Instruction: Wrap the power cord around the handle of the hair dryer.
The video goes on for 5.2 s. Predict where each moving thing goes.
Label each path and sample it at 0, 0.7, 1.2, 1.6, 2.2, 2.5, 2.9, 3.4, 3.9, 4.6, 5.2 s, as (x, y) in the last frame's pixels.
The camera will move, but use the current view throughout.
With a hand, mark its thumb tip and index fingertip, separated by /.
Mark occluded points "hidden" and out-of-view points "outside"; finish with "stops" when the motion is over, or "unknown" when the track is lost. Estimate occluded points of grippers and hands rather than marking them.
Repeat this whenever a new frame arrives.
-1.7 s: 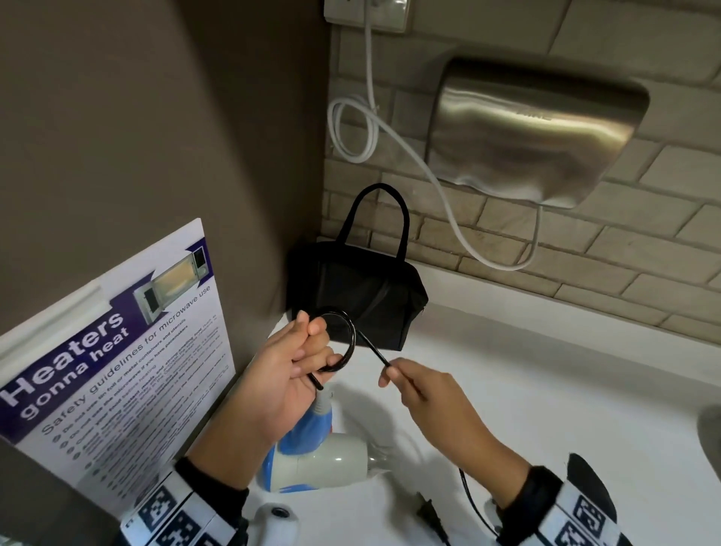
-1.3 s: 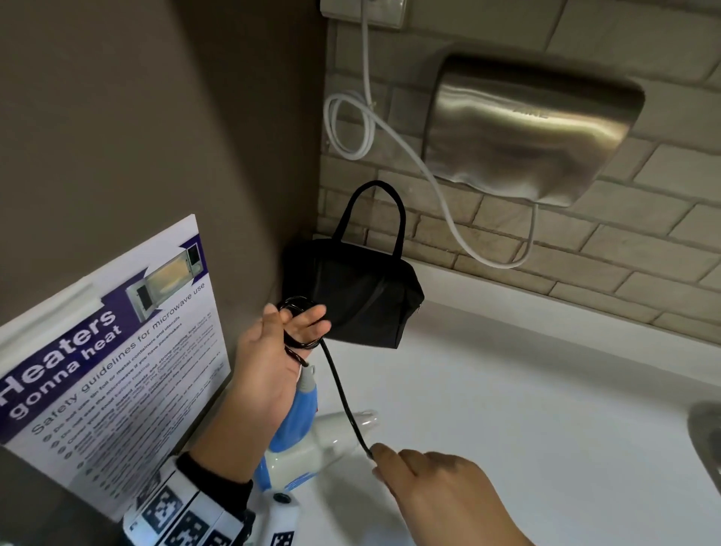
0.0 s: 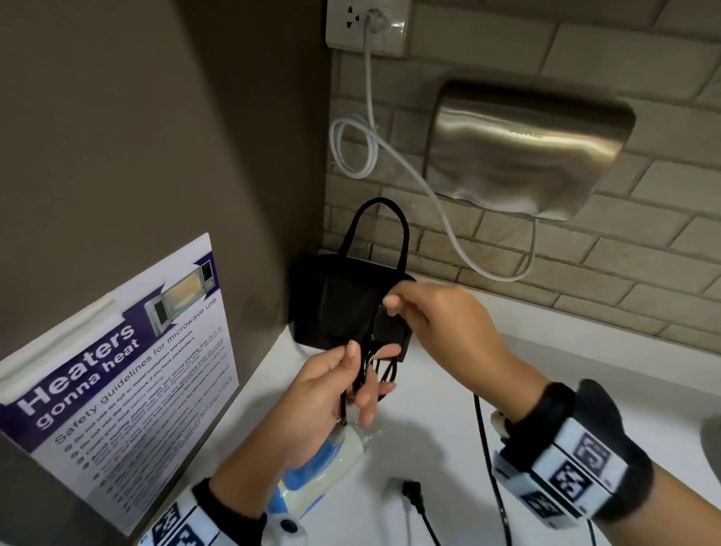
black power cord: (374, 362) (382, 373) (376, 373) (340, 340) (355, 364) (375, 382) (371, 375) (367, 367) (361, 358) (337, 351) (374, 374)
left hand: (356, 344)/(388, 368) (355, 345)/(362, 371) (352, 344)/(357, 369) (313, 318)/(324, 335) (341, 327)/(358, 349) (358, 348)/(373, 376) (351, 335)/(355, 371) (349, 325)/(344, 365) (331, 327)/(336, 354) (311, 315)/(330, 335) (352, 330)/(376, 366)
right hand: (388, 298)/(393, 312) (391, 332)/(382, 360) (402, 359)/(373, 357) (404, 457)/(376, 412) (386, 456)/(379, 438) (388, 317)/(387, 333) (389, 324)/(383, 354) (388, 350)/(381, 361) (406, 336)/(383, 353) (400, 482)/(389, 476) (374, 328)/(383, 352)

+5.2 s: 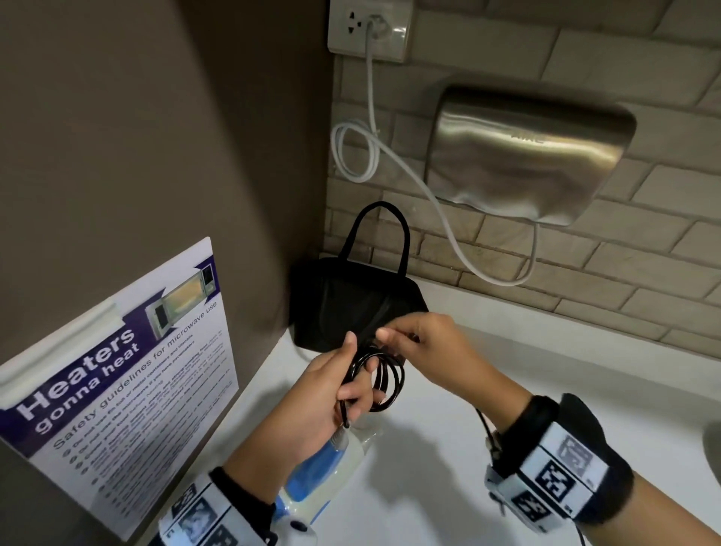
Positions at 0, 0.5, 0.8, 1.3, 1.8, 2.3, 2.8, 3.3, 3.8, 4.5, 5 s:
white and blue hair dryer: (318, 475) (319, 471) (320, 473) (319, 474) (325, 478) (316, 469) (320, 471) (327, 482) stops
black power cord: (375, 379) (374, 382) (376, 381) (380, 368) (383, 371) (323, 341) (339, 356) (380, 376) (384, 379) (391, 376) (385, 372)
left hand: (353, 334)/(376, 371) (356, 333)/(365, 371) (356, 334)/(363, 373) (351, 345)/(379, 356) (363, 345)/(369, 366) (308, 332)/(295, 340) (321, 335)/(318, 349) (354, 348)/(360, 370) (361, 353)/(374, 379) (375, 359)/(386, 374) (364, 353)/(377, 375)
right hand: (375, 333)/(384, 357) (384, 341)/(382, 365) (389, 345)/(390, 364) (393, 344)/(391, 353) (389, 338)/(389, 366) (416, 360)/(399, 381) (455, 380)/(448, 400) (412, 343)/(405, 341) (392, 364)/(392, 355) (368, 407)/(374, 335) (391, 392)/(410, 307)

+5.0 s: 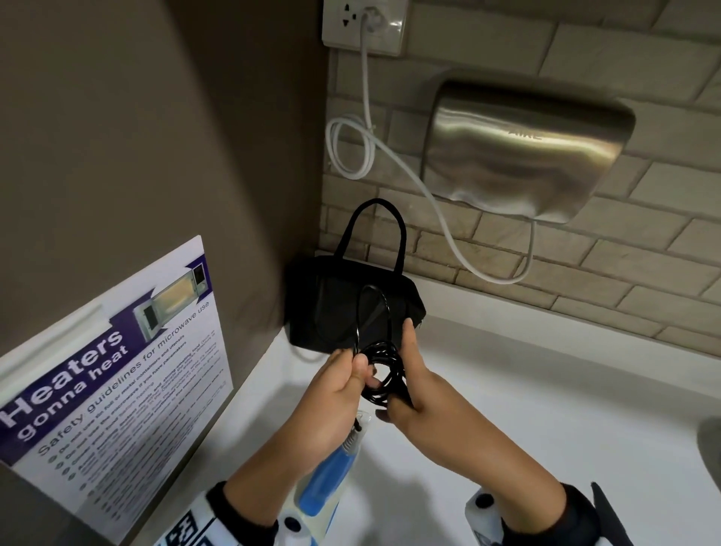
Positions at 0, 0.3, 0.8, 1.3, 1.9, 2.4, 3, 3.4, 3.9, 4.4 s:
white and blue hair dryer: (322, 489) (325, 497) (311, 469) (310, 460) (312, 469) (312, 471) (316, 470) (317, 469) (319, 472) (321, 475)
black power cord: (381, 373) (387, 372) (333, 340) (347, 346) (370, 368) (362, 377) (351, 367) (361, 371) (371, 375) (375, 379)
left hand: (359, 354)/(372, 376) (364, 353)/(374, 371) (301, 320)/(323, 340) (319, 317)/(329, 341) (347, 333)/(355, 357) (347, 339)/(349, 364) (333, 333)/(333, 359) (340, 339)/(345, 366) (350, 343)/(361, 371) (352, 348)/(377, 371)
right hand: (386, 393)/(406, 307) (390, 386)/(407, 352) (415, 388)/(405, 389) (424, 461)/(423, 456) (382, 368)/(389, 377) (390, 373)/(382, 392) (450, 373)/(441, 389) (407, 359)/(395, 358) (383, 367)/(372, 360) (381, 374)/(377, 378)

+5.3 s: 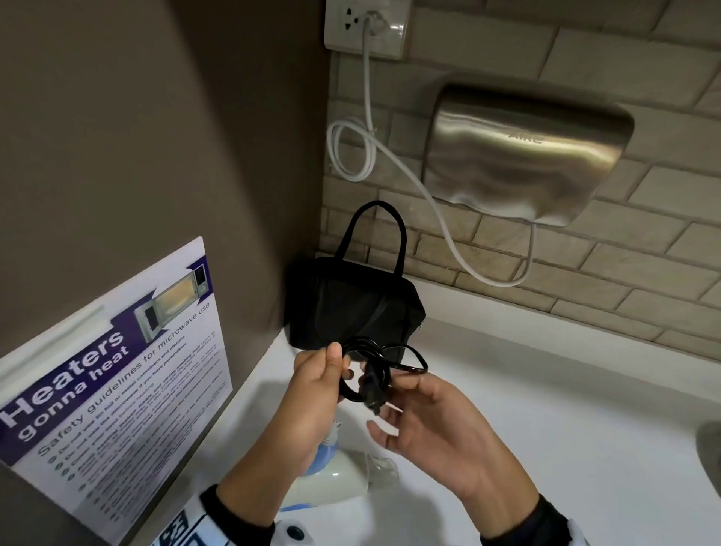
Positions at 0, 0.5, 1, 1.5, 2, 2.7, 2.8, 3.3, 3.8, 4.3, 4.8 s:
white and blue hair dryer: (327, 473) (310, 467) (323, 474) (333, 475) (329, 483) (340, 485) (336, 484) (344, 483) (339, 490) (341, 501) (345, 514)
black power cord: (370, 369) (335, 345) (351, 359) (334, 362) (340, 374) (354, 388) (342, 382) (360, 390) (364, 398) (376, 411) (373, 380)
left hand: (333, 341)/(351, 356) (307, 326)/(338, 345) (339, 330)/(365, 349) (359, 351)/(350, 349) (376, 360)/(356, 350) (369, 365)/(369, 355) (349, 359)/(354, 348) (375, 370)/(374, 356) (374, 362)/(375, 362) (383, 369)/(392, 377) (371, 361)/(375, 354)
right hand: (386, 381)/(369, 365) (375, 436)/(355, 395) (398, 487)/(370, 484) (361, 515)/outside (403, 451)/(401, 467) (430, 398)/(419, 373) (421, 417)/(412, 384) (401, 438)/(380, 424) (398, 436)/(386, 429) (387, 419)/(372, 417) (407, 353)/(378, 356)

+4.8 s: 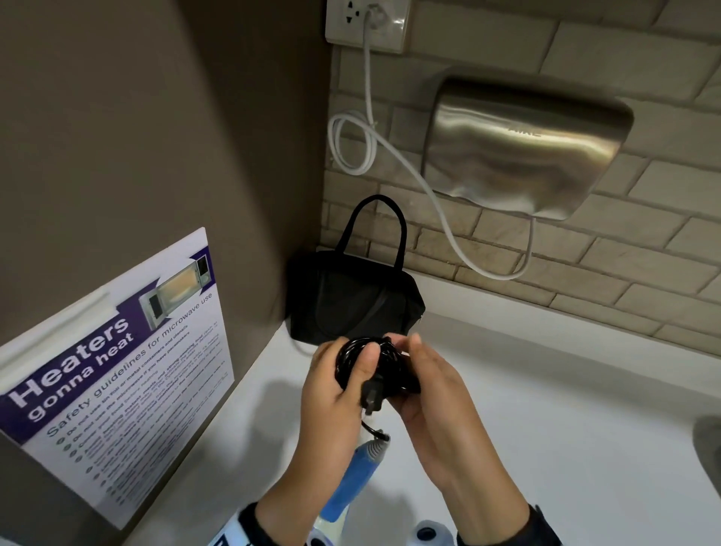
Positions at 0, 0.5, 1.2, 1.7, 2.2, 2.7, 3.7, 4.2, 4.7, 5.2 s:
white and blue hair dryer: (344, 495) (345, 493) (333, 484) (325, 483) stops
black power cord: (372, 368) (357, 364) (339, 354) (334, 347) (352, 354) (352, 357) (333, 347) (341, 357) (338, 354) (332, 359)
left hand: (370, 348)/(374, 343) (364, 347)/(371, 339) (351, 328)/(350, 339) (352, 319)/(356, 315) (382, 349)/(383, 328) (385, 350)/(355, 365) (369, 328)/(347, 317) (369, 350)/(366, 318) (345, 326)/(360, 324) (331, 325)/(340, 338)
right hand: (405, 343)/(377, 345) (396, 339)/(420, 302) (374, 418)/(385, 409) (359, 485)/(369, 469) (365, 369)/(339, 405) (394, 397)/(355, 379) (350, 415)/(325, 441) (356, 413)/(340, 412) (345, 433)/(335, 436) (371, 418)/(360, 420)

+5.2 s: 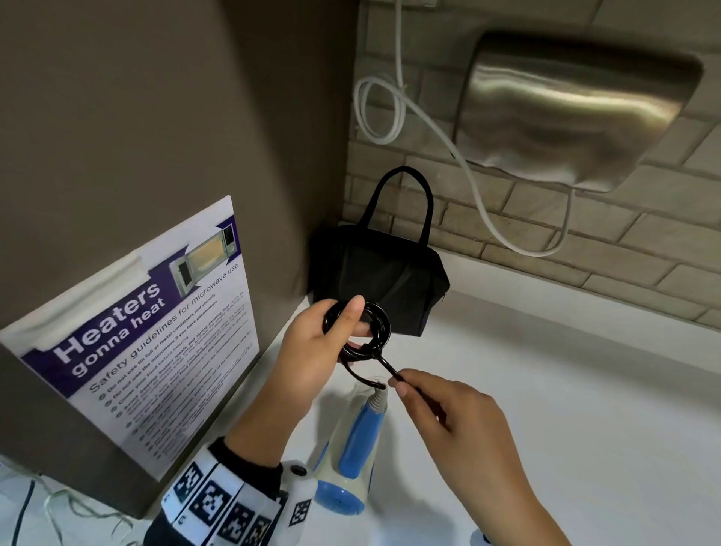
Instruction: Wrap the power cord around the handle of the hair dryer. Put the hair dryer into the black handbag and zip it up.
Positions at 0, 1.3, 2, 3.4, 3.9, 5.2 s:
white and blue hair dryer: (350, 453) (360, 457) (358, 460) (386, 449) (430, 500) (428, 497)
black power cord: (357, 331) (395, 346) (395, 349) (468, 346) (451, 414) hidden
left hand: (357, 296)/(365, 310) (380, 325)/(402, 327) (388, 325)/(400, 315) (405, 425)/(402, 401) (435, 453)/(420, 443) (362, 406)/(363, 405)
right hand: (397, 390)/(385, 391) (396, 363)/(400, 338) (416, 339)/(418, 327) (482, 361)/(500, 367) (464, 423)/(471, 429) (378, 272)/(390, 243)

